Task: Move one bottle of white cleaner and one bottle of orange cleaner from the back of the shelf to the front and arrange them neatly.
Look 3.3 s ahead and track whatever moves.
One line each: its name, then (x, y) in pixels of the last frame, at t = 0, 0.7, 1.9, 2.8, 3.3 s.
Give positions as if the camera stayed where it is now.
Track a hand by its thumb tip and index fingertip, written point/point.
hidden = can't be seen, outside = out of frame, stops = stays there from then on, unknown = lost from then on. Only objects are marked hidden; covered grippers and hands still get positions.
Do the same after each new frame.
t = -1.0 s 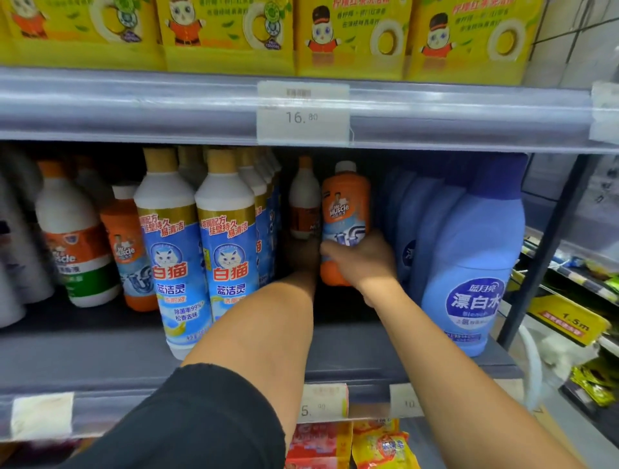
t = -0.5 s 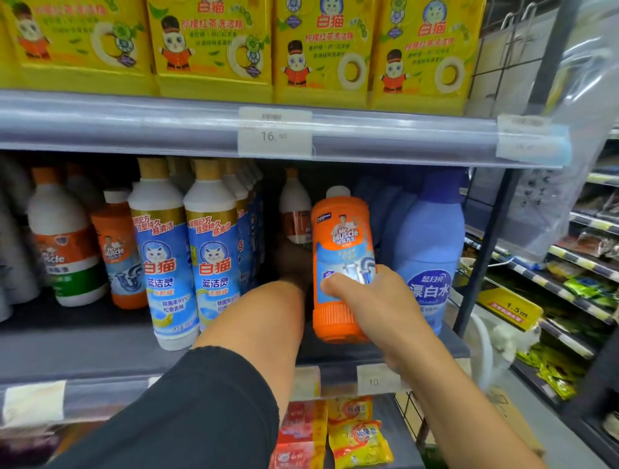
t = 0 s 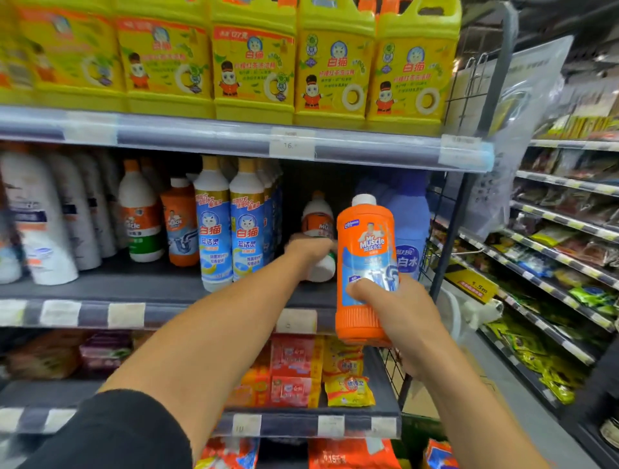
orange cleaner bottle with white cap: (367, 271) (248, 355) (146, 236) (171, 236) (172, 233)
white cleaner bottle with orange cap: (318, 237) (143, 332) (95, 228) (116, 229) (126, 225)
left hand: (344, 243)/(317, 242) (166, 375)/(160, 353) (110, 260)/(101, 241) (126, 274)/(116, 249) (132, 269)/(123, 252)
right hand: (348, 289)/(353, 283) (210, 399)/(237, 371) (116, 261)/(153, 243) (137, 272)/(183, 249) (143, 271)/(183, 252)

